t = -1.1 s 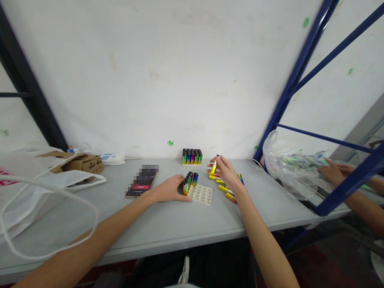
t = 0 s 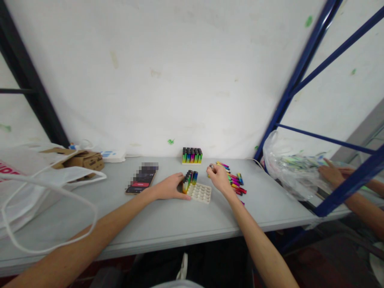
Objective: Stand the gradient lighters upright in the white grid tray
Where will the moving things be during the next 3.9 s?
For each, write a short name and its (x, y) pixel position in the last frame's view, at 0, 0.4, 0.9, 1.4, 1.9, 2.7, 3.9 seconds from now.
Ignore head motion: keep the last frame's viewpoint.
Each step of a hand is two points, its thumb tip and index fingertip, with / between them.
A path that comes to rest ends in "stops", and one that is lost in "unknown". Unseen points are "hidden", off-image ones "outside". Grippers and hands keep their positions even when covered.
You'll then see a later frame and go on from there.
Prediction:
silver-gold gradient lighter: (212, 169) (205, 170) (200, 178) (195, 180) stops
green-gold gradient lighter: hidden hidden hidden hidden hidden (216, 161) (205, 173)
right hand: (207, 167)/(213, 174) (200, 169)/(203, 175) (199, 177)/(205, 183) (194, 181)/(198, 182) (212, 172)/(214, 175) (212, 162)/(213, 160) (198, 171)/(206, 178)

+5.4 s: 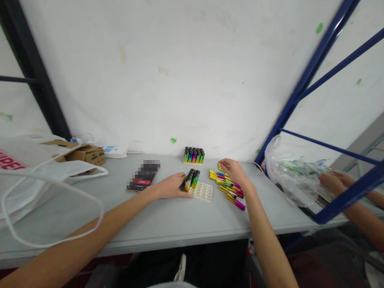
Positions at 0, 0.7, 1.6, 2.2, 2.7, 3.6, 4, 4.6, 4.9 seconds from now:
purple-gold gradient lighter: (223, 166) (222, 163) (218, 165) (213, 171) (210, 168) (194, 184) stops
right hand: (220, 166)/(217, 165) (221, 162)/(220, 164) (217, 156)/(217, 169) (212, 162)/(214, 175) (209, 159)/(203, 167) (194, 183)/(197, 183) (189, 189)/(194, 190) (206, 172)/(209, 177) (223, 183)/(219, 179)

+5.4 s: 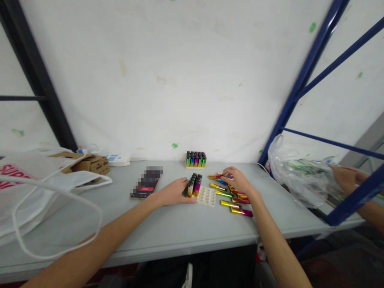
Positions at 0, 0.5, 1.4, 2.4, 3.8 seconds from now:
red-gold gradient lighter: (228, 176) (230, 168) (216, 174) (205, 192) (193, 193)
right hand: (221, 177)/(221, 177) (230, 158)/(230, 162) (209, 169)/(215, 180) (197, 190)/(206, 198) (231, 176)/(229, 178)

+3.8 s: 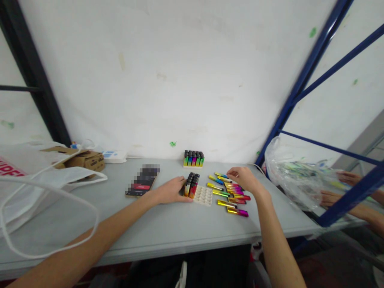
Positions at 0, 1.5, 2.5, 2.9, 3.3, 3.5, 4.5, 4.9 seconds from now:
blue-gold gradient lighter: (232, 176) (223, 165) (216, 173) (211, 171) (202, 179) (201, 182) stops
left hand: (193, 201)/(189, 187) (190, 203)/(188, 187) (188, 205)/(185, 187) (188, 205)/(185, 189) (189, 204)/(187, 188) (189, 205)/(187, 188) (184, 204)/(180, 171) (183, 203)/(178, 173)
right hand: (228, 175)/(227, 178) (223, 159)/(219, 165) (216, 163)/(215, 177) (211, 163)/(206, 174) (200, 176)/(203, 177) (198, 181)/(203, 180) (197, 182)/(198, 180) (198, 182)/(199, 180)

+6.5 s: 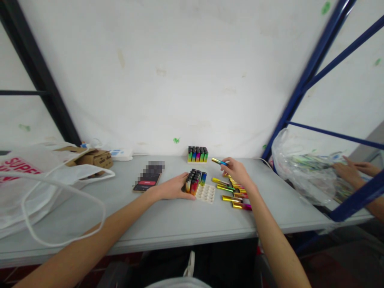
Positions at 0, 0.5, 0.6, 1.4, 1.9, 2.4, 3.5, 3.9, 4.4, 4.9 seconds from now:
light blue-gold gradient lighter: (220, 162) (224, 160) (223, 161) (219, 166) (214, 163) (206, 181) (202, 181) stops
silver-gold gradient lighter: (220, 182) (220, 182) (220, 182) (220, 182) (220, 182) (220, 182) (220, 182) (219, 181) (219, 163) (219, 163)
right hand: (222, 166)/(221, 164) (226, 151)/(221, 155) (223, 151)/(219, 154) (212, 161)/(217, 172) (209, 162)/(210, 167) (205, 177)/(211, 182) (216, 176)/(215, 179) (222, 184)/(222, 182) (219, 163)/(218, 164) (217, 153)/(214, 161)

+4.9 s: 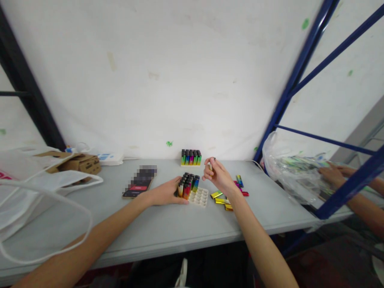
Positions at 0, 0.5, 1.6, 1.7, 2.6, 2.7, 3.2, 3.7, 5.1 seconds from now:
silver-gold gradient lighter: (211, 166) (211, 171) (200, 186) (197, 186) stops
purple-gold gradient lighter: hidden hidden hidden hidden hidden hidden hidden (240, 183) (217, 166)
right hand: (210, 157)/(206, 164) (208, 163)/(213, 175) (196, 181)/(200, 182) (195, 183)/(198, 184) (237, 179)/(234, 174) (235, 179)/(231, 175) (242, 184)/(239, 180) (237, 191)/(234, 185) (214, 156)/(216, 166)

